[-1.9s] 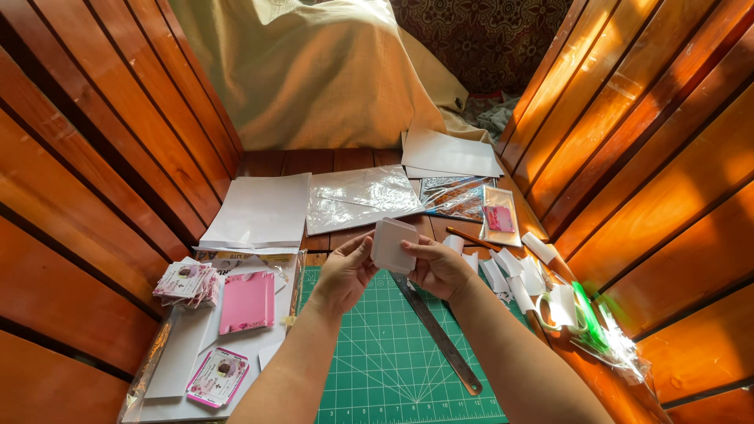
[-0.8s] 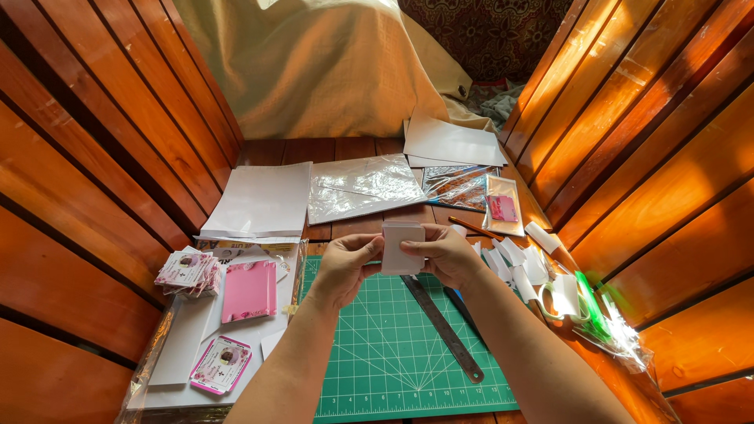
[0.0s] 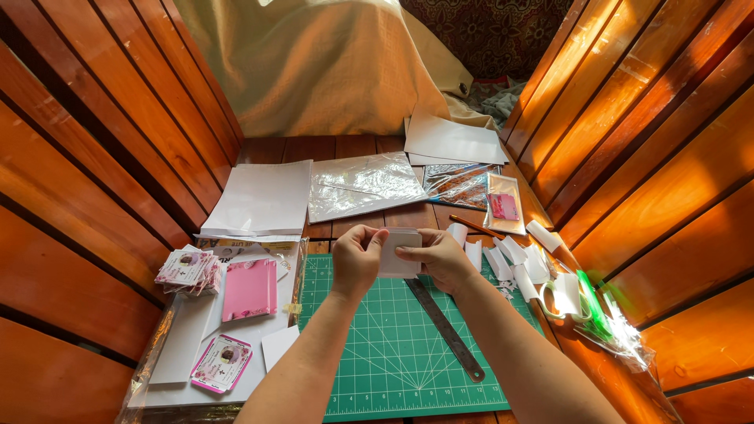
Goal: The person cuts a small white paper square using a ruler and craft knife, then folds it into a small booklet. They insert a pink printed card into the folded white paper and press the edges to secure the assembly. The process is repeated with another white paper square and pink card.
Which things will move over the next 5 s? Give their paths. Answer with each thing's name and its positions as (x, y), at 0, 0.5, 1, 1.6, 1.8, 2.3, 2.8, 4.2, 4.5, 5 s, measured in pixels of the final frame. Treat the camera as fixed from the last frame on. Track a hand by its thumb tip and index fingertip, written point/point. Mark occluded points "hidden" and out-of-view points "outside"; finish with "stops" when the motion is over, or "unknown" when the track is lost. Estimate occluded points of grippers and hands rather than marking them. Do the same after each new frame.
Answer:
pink printed card with white backing: (399, 252) (405, 248) (409, 244) (401, 254) (401, 255) (398, 257) (390, 267) (401, 260) stops
left hand: (387, 231)/(386, 240) (384, 250)/(391, 254) (391, 247)/(392, 256) (389, 260)/(385, 260) (383, 248)/(389, 254) (380, 244)/(387, 258) (383, 256)/(376, 269) (384, 269)/(388, 274) (393, 278)/(385, 279) (382, 261)/(386, 257)
right hand: (393, 250)/(396, 238) (402, 243)/(403, 233) (408, 239)/(408, 227) (399, 252)/(400, 239) (398, 254)/(398, 240) (393, 256)/(395, 247) (387, 267)/(388, 256) (397, 259)/(399, 249) (395, 259)/(397, 250) (404, 249)/(399, 241)

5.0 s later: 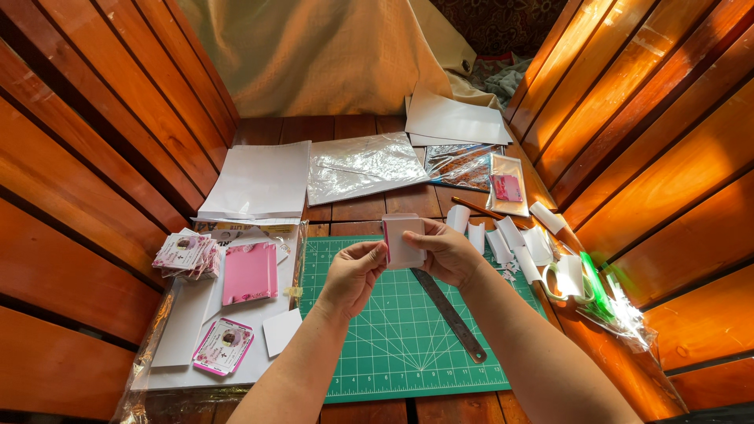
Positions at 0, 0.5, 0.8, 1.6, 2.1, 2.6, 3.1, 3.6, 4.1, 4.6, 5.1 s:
pink printed card with white backing: (404, 241) (398, 251) (401, 254) (397, 245) (401, 244) (436, 232) (414, 243) (400, 237) (401, 238) (405, 246) (401, 246)
left hand: (383, 245)/(387, 241) (373, 227)/(378, 238) (382, 237)/(382, 242) (395, 250)/(385, 256) (399, 263)/(392, 260) (382, 238)/(381, 275) (412, 245)/(408, 243) (384, 244)/(396, 246) (387, 238)/(368, 212) (395, 241)/(389, 222) (383, 245)/(393, 243)
right hand: (405, 233)/(401, 225) (396, 244)/(391, 234) (397, 250)/(396, 240) (389, 243)/(392, 234) (398, 237)/(398, 231) (438, 218)/(430, 226) (414, 228)/(411, 234) (411, 237)/(409, 206) (445, 207)/(405, 213) (415, 247)/(399, 225) (403, 240)/(401, 238)

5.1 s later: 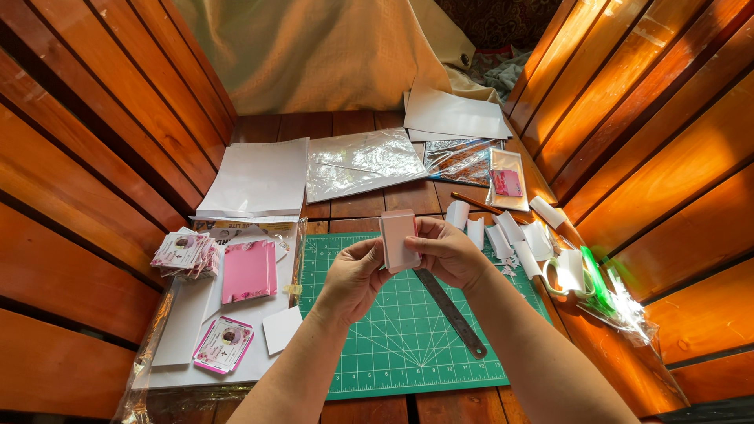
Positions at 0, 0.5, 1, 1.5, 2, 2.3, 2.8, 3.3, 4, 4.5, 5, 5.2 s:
pink printed card with white backing: (399, 240) (397, 240) (398, 244) (402, 241) (396, 238) (393, 238) (383, 236) (384, 236) (382, 237) (392, 237) (406, 233) (409, 236)
left hand: (382, 240)/(392, 237) (388, 240)/(381, 244) (382, 237)/(384, 242) (373, 235)/(379, 235) (378, 246)/(376, 238) (376, 244)/(376, 242) (369, 242)/(374, 247) (367, 247)/(373, 245) (367, 243)/(371, 241) (367, 249)/(373, 241) (358, 230)/(363, 258) (375, 245)/(389, 234)
right hand: (401, 235)/(399, 233) (393, 238)/(399, 234) (395, 245)/(401, 239) (399, 239)/(404, 234) (392, 237)/(397, 235) (391, 240)/(397, 238) (387, 247)/(388, 248) (388, 245)/(392, 246) (384, 247)/(386, 247) (392, 241)/(396, 236) (409, 230)/(412, 222) (411, 233)/(411, 227)

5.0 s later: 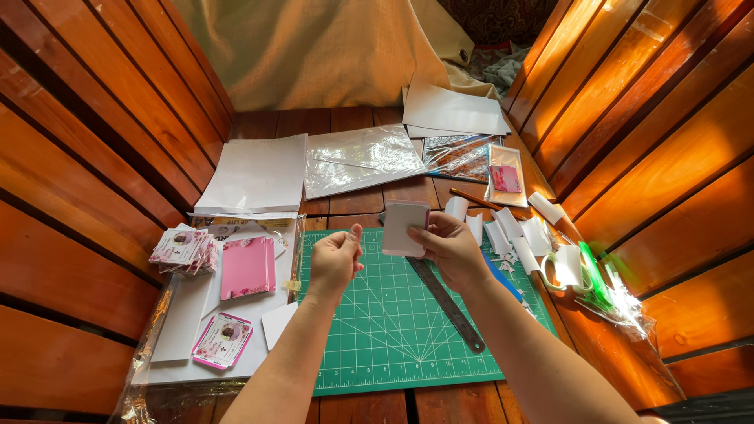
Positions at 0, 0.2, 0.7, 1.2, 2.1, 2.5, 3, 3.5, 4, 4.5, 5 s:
pink printed card with white backing: (405, 228) (409, 232) (409, 234) (405, 234) (399, 237) (394, 245) (393, 250) (395, 248) (393, 248) (407, 234) (400, 239)
left hand: (358, 226)/(363, 254) (374, 241)/(388, 230) (392, 228)/(403, 230) (392, 229)/(391, 235) (385, 230)/(393, 237) (382, 237)/(380, 240) (371, 233)/(379, 231) (371, 234)/(381, 237) (381, 233)/(381, 243) (396, 242)/(397, 235) (382, 226)/(385, 229)
right hand: (409, 226)/(411, 218) (411, 229)/(410, 223) (413, 228)/(411, 226) (405, 230)/(407, 229) (398, 231)/(404, 231) (387, 242)/(393, 239) (387, 249)/(392, 242) (391, 245)/(395, 240) (390, 250)/(394, 244) (409, 224)/(404, 224) (402, 232)/(396, 232)

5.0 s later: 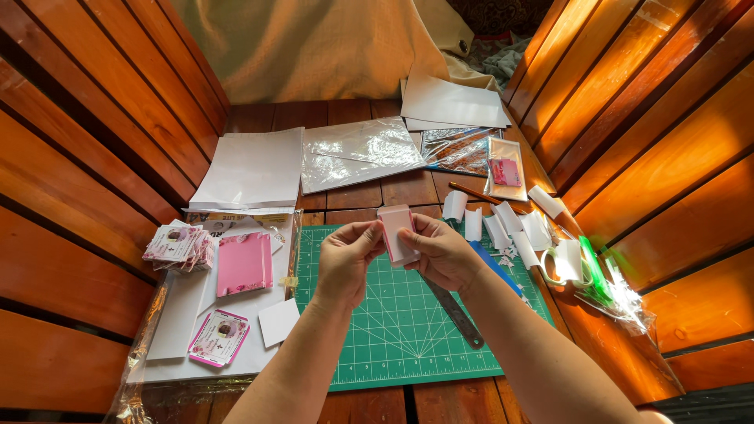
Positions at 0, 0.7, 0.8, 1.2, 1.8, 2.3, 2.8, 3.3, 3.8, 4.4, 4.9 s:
pink printed card with white backing: (398, 234) (404, 227) (400, 228) (394, 236) (393, 233) (393, 237) (406, 228) (431, 222) (395, 243) (386, 240) (402, 240)
left hand: (380, 221)/(383, 225) (395, 241)/(389, 220) (379, 230)/(381, 220) (379, 238)/(380, 241) (378, 231)/(383, 240) (381, 231)/(382, 237) (352, 215)/(375, 227) (408, 233)/(410, 224) (397, 233)/(387, 208) (382, 230)/(374, 224) (392, 248)/(392, 245)
right hand: (400, 227)/(395, 228) (407, 220)/(403, 222) (402, 219)/(400, 220) (391, 232)/(396, 228) (390, 228)/(393, 223) (388, 233)/(392, 229) (407, 218)/(405, 219) (420, 226)/(418, 227) (406, 246)/(389, 266) (412, 232)/(388, 258) (421, 232)/(407, 237)

